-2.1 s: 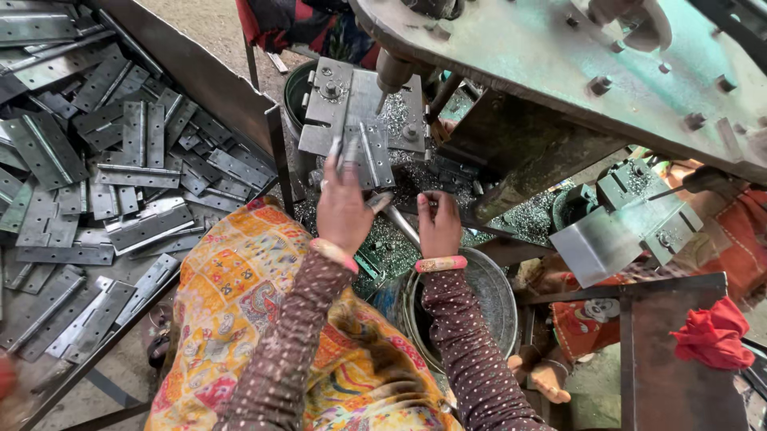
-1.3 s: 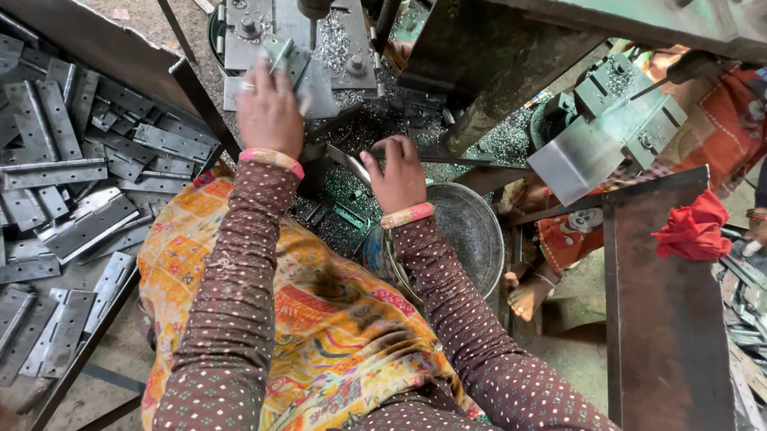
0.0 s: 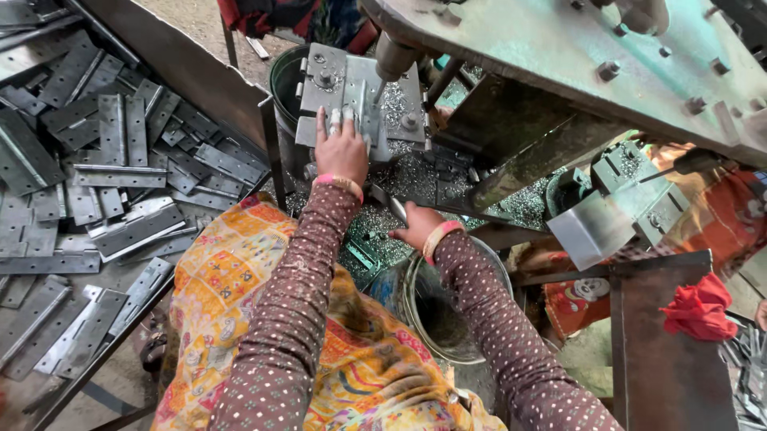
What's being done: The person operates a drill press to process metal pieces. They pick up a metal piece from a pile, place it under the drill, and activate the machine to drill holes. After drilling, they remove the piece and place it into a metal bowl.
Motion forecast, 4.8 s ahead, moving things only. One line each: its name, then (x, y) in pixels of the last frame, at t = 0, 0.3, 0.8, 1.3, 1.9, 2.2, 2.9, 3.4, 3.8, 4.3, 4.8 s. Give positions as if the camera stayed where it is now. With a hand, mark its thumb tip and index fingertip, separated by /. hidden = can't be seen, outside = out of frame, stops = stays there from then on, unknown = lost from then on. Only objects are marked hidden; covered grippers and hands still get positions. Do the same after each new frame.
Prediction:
drill press lever handle: (393, 206) (387, 225) (383, 225) (393, 214) (394, 200) (395, 197) (406, 210) (391, 214) (393, 214) (388, 209) (386, 230)
steel hinge: (363, 114) (361, 99) (356, 87) (362, 82) (358, 74) stops
steel hinge: hidden hidden hidden hidden hidden hidden (20, 144) (249, 50) (335, 126) (356, 131) (358, 122)
left hand: (369, 138)/(353, 134) (364, 143)/(349, 131) (367, 132)/(353, 120) (365, 122)/(354, 127) (285, 175)/(276, 176) (136, 158)/(123, 157) (26, 168)/(17, 175) (241, 103)/(226, 101) (338, 133)/(307, 110) (353, 157)/(346, 142) (356, 150)/(350, 140)
right hand: (394, 234)/(412, 220) (389, 251)/(400, 242) (384, 248)/(397, 243) (393, 239)/(408, 227) (398, 223)/(415, 218) (398, 223)/(417, 219) (406, 237)/(422, 227) (392, 243)/(410, 232) (392, 243)/(411, 231) (384, 235)/(408, 223) (387, 255)/(401, 248)

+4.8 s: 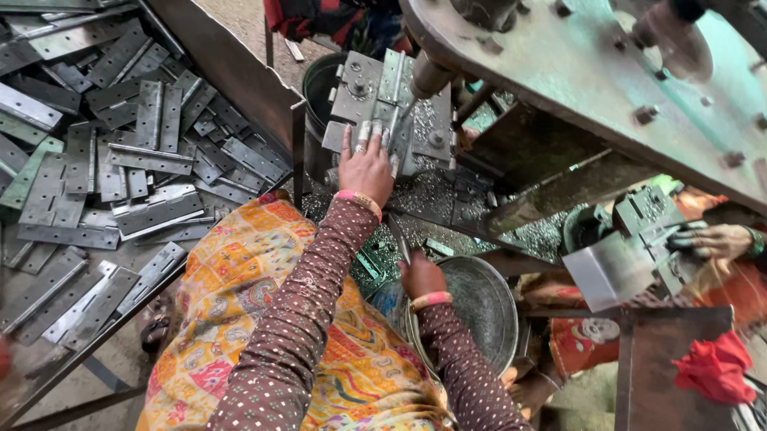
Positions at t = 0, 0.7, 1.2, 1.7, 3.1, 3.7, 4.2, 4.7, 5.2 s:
drill press lever handle: (399, 241) (401, 234) (400, 242) (403, 242) (409, 223) (411, 226) (407, 218) (406, 234) (407, 229)
steel hinge: (389, 132) (387, 132) (389, 122) (393, 122) (392, 114) (399, 135) (380, 144) (388, 131) (392, 131)
left hand: (384, 158)/(379, 148) (393, 168)/(378, 150) (386, 152)/(376, 143) (384, 158)/(378, 152) (390, 157)/(380, 148) (414, 150)/(408, 148) (387, 172)/(360, 138) (383, 150)/(376, 138) (385, 160)/(378, 153)
right hand: (397, 266)/(411, 261) (399, 257)/(415, 249) (397, 266)/(415, 260) (398, 266)/(414, 265) (421, 217)/(438, 209) (427, 212)/(446, 203) (421, 215)/(433, 207) (395, 257)/(420, 245) (403, 255)/(424, 247)

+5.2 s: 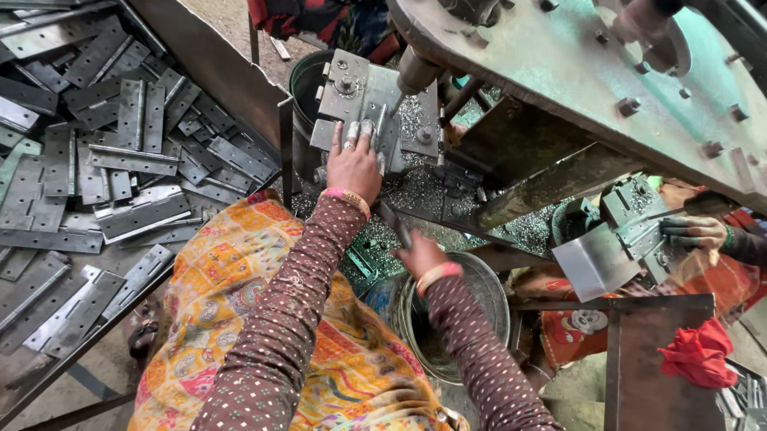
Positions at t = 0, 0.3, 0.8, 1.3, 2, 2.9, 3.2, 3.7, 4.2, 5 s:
drill press lever handle: (397, 226) (390, 240) (396, 236) (391, 235) (391, 239) (399, 218) (398, 204) (405, 211) (404, 217) (398, 221)
steel hinge: (380, 129) (378, 128) (384, 109) (378, 109) (383, 101) (386, 80) stops
steel hinge: (133, 160) (133, 160) (133, 160) (133, 160) (133, 160) (133, 160) (133, 160) (141, 155) (181, 171) (360, 128)
left hand: (374, 158)/(366, 151) (377, 161)/(366, 149) (380, 146)/(368, 139) (378, 148)/(366, 142) (380, 136)/(371, 133) (377, 129)/(370, 132) (218, 173)/(216, 159) (134, 158)/(132, 145) (166, 197)/(162, 185) (365, 145)/(333, 113)
right hand: (394, 252)/(414, 244) (387, 263)/(406, 254) (389, 261)/(406, 256) (389, 257)/(404, 253) (389, 260)/(405, 254) (397, 245)/(417, 236) (403, 232)/(422, 232) (403, 237)/(416, 231) (402, 241)/(422, 238) (394, 244)/(414, 240)

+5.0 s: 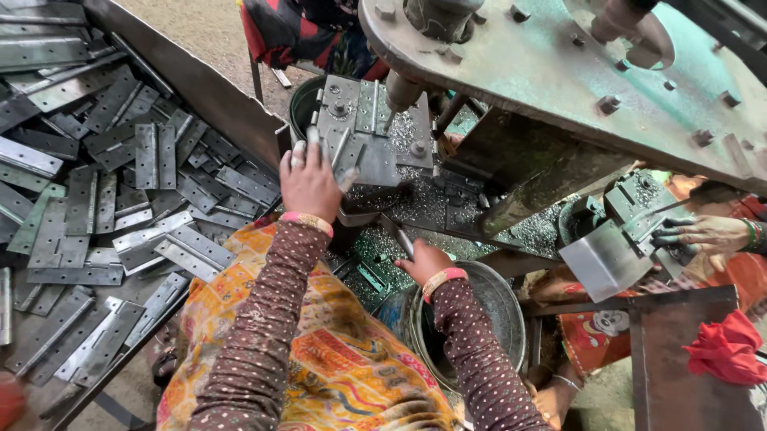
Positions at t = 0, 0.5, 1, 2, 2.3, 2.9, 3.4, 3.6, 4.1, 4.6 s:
steel hinge: (344, 153) (368, 143) (374, 148) (375, 136) (376, 118) (376, 107) (371, 142) (378, 186) (366, 157) (371, 155)
left hand: (354, 167)/(322, 140) (373, 166)/(361, 152) (375, 177)/(365, 164) (382, 165)/(363, 150) (377, 153)/(370, 143) (371, 142)/(364, 147) (372, 183)/(365, 178) (376, 203)/(372, 188) (374, 167)/(374, 152) (376, 173)/(367, 151)
right hand: (396, 261)/(417, 255) (399, 258)/(418, 253) (405, 264)/(423, 255) (396, 276)/(413, 272) (399, 267)/(412, 264) (401, 268)/(417, 261) (408, 220)/(424, 217) (423, 215)/(440, 210) (429, 209)/(448, 201) (412, 218)/(430, 211)

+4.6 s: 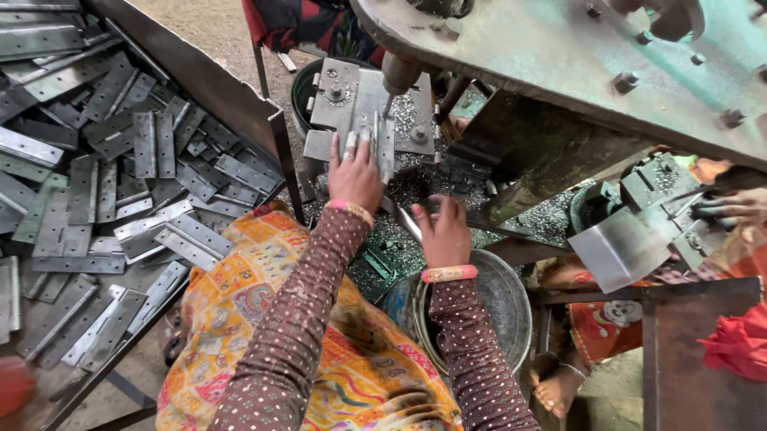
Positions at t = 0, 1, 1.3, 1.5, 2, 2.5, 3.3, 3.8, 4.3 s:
drill press lever handle: (406, 221) (398, 239) (406, 226) (400, 243) (406, 244) (409, 228) (395, 216) (411, 223) (403, 222)
steel hinge: (374, 144) (372, 120) (377, 110) (376, 100) (378, 94) (383, 95) (379, 87) stops
steel hinge: (194, 243) (194, 243) (194, 243) (194, 243) (194, 243) (194, 243) (200, 234) (245, 158) (373, 151)
left hand: (378, 162)/(368, 140) (373, 152)/(365, 143) (378, 143)/(370, 143) (376, 143)/(369, 147) (377, 136)/(370, 148) (381, 132)/(372, 139) (190, 242)/(150, 236) (241, 159)/(208, 140) (376, 185)/(363, 172)
right hand: (415, 208)/(434, 201) (398, 261)/(414, 258) (403, 248)/(424, 247) (398, 264)/(413, 263) (401, 267)/(422, 263) (408, 254)/(424, 244) (400, 241)/(422, 238) (410, 246)/(431, 237) (400, 250)/(420, 240)

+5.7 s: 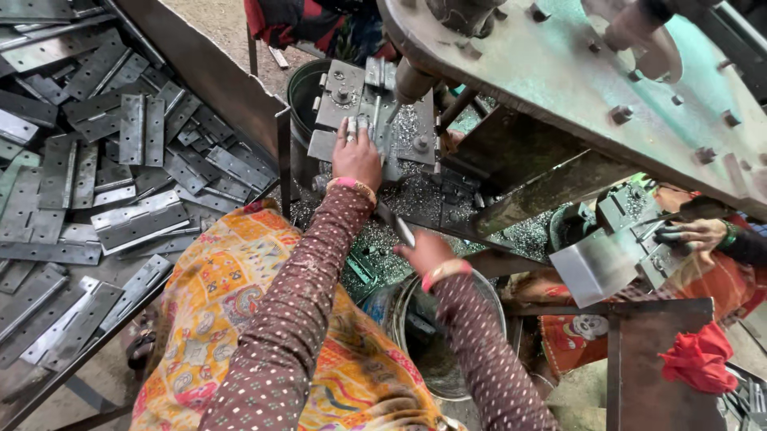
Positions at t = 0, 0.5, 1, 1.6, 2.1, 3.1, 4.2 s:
drill press lever handle: (399, 227) (400, 224) (398, 233) (398, 226) (407, 222) (388, 240) (399, 227)
steel hinge: (376, 125) (376, 117) (383, 108) (379, 100) (405, 164) (373, 136) (380, 111)
left hand: (381, 150)/(364, 133) (375, 151)/(366, 146) (376, 144)/(370, 142) (372, 140)/(362, 142) (403, 171)/(395, 167) (375, 153)/(363, 142) (378, 149)/(370, 150)
right hand: (397, 250)/(417, 247) (397, 253)/(417, 251) (393, 260)/(413, 256) (397, 239)/(415, 238) (422, 206)/(446, 197) (383, 264)/(407, 255) (398, 251)/(413, 243)

